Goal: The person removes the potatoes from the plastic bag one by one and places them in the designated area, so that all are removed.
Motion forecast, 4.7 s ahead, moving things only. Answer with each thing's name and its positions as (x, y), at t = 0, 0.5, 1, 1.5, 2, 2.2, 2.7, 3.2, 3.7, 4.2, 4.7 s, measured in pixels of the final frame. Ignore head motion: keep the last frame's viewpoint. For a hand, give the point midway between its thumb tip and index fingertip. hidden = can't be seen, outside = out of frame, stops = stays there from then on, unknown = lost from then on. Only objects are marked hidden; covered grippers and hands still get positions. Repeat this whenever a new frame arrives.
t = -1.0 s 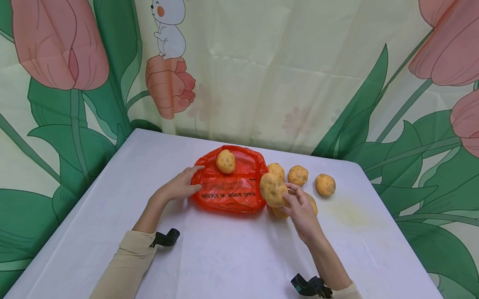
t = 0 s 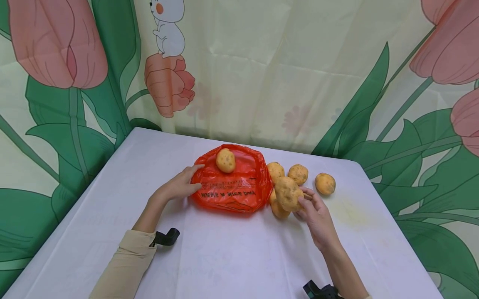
large speckled potato: (288, 194) (296, 196) (306, 197) (317, 197) (328, 200) (330, 200) (332, 206) (327, 209) (325, 211) (331, 210) (332, 210)
right hand: (302, 192) (310, 195) (320, 196) (331, 196) (342, 199) (343, 199) (344, 205) (344, 211) (340, 208) (348, 209) (350, 208)

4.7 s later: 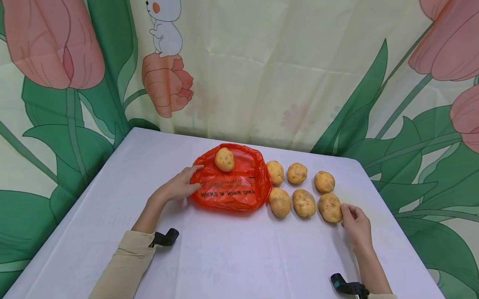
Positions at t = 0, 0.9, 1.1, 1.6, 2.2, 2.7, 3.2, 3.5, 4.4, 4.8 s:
right hand: (349, 206) (323, 190) (318, 188) (302, 183) (284, 179) (268, 177) (253, 173) (248, 171) (237, 163) (234, 162)

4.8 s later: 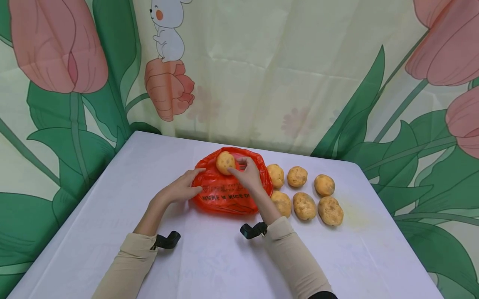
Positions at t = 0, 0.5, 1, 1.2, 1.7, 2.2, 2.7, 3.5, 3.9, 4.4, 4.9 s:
smooth yellow potato: (225, 163) (225, 163) (226, 163) (227, 163) (226, 163) (225, 164) (227, 165) (227, 168) (228, 174) (230, 181) (231, 191)
right hand: (235, 164) (232, 163) (230, 161) (229, 160) (229, 160) (228, 161) (230, 163) (231, 166) (232, 173) (235, 181) (236, 191)

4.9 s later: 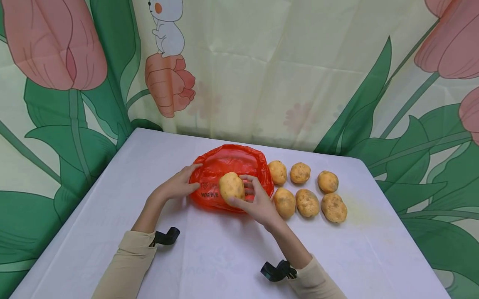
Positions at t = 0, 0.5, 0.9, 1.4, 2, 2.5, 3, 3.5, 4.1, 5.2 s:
smooth yellow potato: (232, 189) (233, 197) (235, 204) (240, 212) (251, 220) (262, 227) (277, 230) (294, 228) (328, 214) (358, 200)
right hand: (237, 188) (239, 198) (241, 205) (245, 212) (256, 220) (267, 226) (283, 230) (301, 228) (337, 215) (369, 201)

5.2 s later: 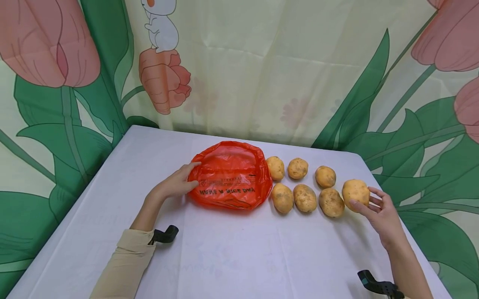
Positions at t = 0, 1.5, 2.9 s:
right hand: (366, 196) (368, 198) (315, 194)

